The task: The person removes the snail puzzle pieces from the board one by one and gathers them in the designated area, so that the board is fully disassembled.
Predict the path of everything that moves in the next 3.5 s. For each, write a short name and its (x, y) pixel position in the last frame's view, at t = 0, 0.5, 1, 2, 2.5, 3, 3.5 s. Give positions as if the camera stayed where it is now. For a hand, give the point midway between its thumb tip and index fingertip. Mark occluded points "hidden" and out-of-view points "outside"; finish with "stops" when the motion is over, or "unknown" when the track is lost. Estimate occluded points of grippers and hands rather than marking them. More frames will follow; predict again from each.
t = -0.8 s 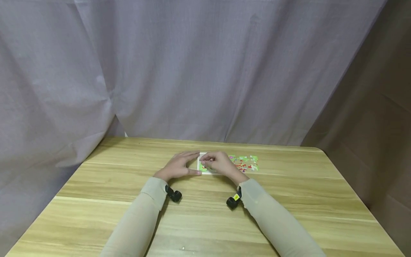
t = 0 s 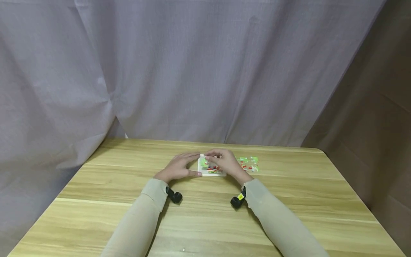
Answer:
green corner puzzle piece: (205, 164) (225, 169) (235, 179) stops
right hand: (212, 156) (231, 162) (240, 172) (240, 174) (239, 174) (240, 174) (233, 171)

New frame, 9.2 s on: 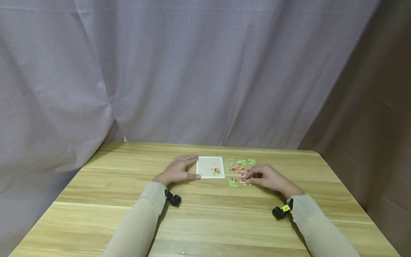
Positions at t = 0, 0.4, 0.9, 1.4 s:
right hand: (253, 180) (253, 180) (254, 176) (256, 171)

